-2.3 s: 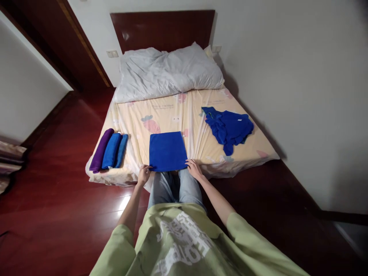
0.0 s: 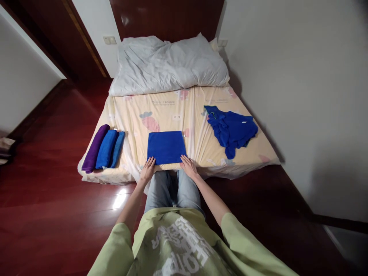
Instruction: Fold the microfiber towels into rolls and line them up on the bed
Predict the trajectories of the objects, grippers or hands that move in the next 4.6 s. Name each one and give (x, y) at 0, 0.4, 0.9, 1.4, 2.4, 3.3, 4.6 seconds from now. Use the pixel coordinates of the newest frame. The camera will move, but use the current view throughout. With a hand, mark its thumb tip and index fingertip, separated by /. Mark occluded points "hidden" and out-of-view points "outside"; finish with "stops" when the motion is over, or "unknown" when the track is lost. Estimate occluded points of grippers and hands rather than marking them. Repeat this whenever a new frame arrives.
left hand: (153, 166)/(156, 159) (152, 166)/(156, 158) (150, 168)/(155, 162) (147, 172)/(154, 163) (148, 162)/(148, 161) (148, 158)/(147, 159) (149, 161)/(153, 154)
right hand: (184, 164)/(179, 157) (182, 163)/(179, 156) (184, 165)/(179, 160) (186, 167)/(180, 162) (185, 156)/(189, 162) (186, 154)/(189, 161) (187, 158)/(182, 151)

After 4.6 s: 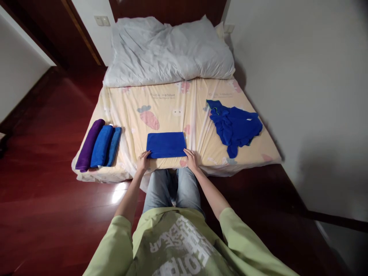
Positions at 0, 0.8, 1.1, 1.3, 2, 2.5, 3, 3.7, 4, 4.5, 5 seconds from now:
blue microfiber towel: (166, 145) (167, 151) (167, 152) (167, 152) (168, 152) (167, 152) (167, 151) (167, 153) stops
left hand: (147, 160)/(152, 152) (147, 159)/(147, 160) (146, 158)/(147, 159) (146, 157)/(147, 159) (147, 159)/(147, 160) (147, 160)/(151, 156) (150, 161)/(153, 156) (148, 159)/(148, 158) stops
right hand: (188, 156)/(182, 149) (188, 155)/(188, 156) (188, 155)/(188, 156) (188, 155)/(188, 156) (187, 156)/(189, 155) (188, 158)/(184, 153) (189, 159)/(184, 152) (187, 157)/(187, 156) stops

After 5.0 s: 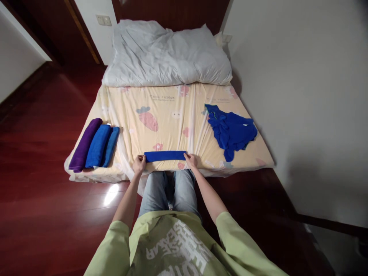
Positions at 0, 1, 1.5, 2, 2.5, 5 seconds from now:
blue microfiber towel: (166, 156) (164, 157) (157, 160) (116, 155) (112, 150) (109, 163)
blue microfiber towel: (236, 130) (236, 130) (236, 130) (236, 130) (236, 130) (201, 145)
left hand: (144, 155)/(144, 157) (150, 165)/(152, 157) (145, 166)/(148, 162) (119, 176)/(125, 171) (117, 169)/(120, 165) (143, 197)/(144, 190)
right hand: (184, 154)/(185, 157) (183, 160)/(182, 155) (182, 156)/(179, 153) (133, 134)/(128, 135) (125, 132)/(121, 133) (167, 175)/(161, 170)

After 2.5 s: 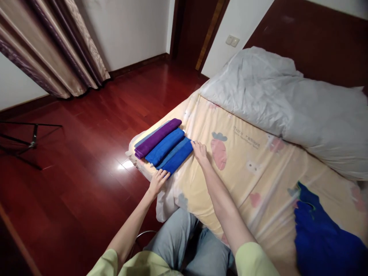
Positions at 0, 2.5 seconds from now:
blue microfiber towel: (178, 159) (195, 204)
blue microfiber towel: (329, 245) (258, 219)
left hand: (166, 177)/(170, 174) (183, 254)/(187, 244)
right hand: (194, 145)/(189, 142) (225, 255)/(220, 239)

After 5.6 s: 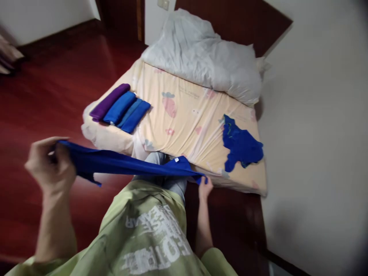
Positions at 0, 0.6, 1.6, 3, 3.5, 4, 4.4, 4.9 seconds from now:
blue microfiber towel: (135, 166) (177, 161) (187, 167) (184, 140) stops
left hand: (70, 146)/(67, 141) (101, 121)/(102, 117) (121, 120)/(117, 119) (139, 135)/(140, 134) (149, 130)/(150, 128) (163, 124)/(159, 116) (164, 117)/(159, 109) (161, 125)/(159, 117)
right hand: (204, 177)/(203, 176) (250, 173)/(247, 173) (264, 187)/(267, 186) unknown

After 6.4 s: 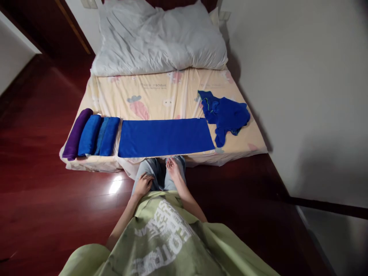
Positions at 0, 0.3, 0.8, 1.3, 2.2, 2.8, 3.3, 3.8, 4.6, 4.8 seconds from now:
blue microfiber towel: (165, 137) (165, 137) (165, 138) (166, 139) (166, 138) (166, 138) (168, 135) (167, 124) (157, 113) (157, 125)
left hand: (152, 181)/(156, 180) (151, 181)/(155, 180) (155, 161)/(159, 161) (165, 123)/(168, 122) (167, 117)/(168, 116) (167, 119)/(168, 119) (164, 110)/(165, 109) (144, 84)/(144, 85) (98, 78)/(98, 79) (93, 105)/(98, 101)
right hand: (172, 158)/(172, 159) (170, 156)/(168, 157) (168, 154)/(167, 155) (167, 154)/(167, 155) (168, 153)/(168, 154) (168, 152)/(167, 152) (174, 152)/(174, 154) (196, 122)/(194, 126) (197, 91)/(202, 89) (201, 115)/(205, 110)

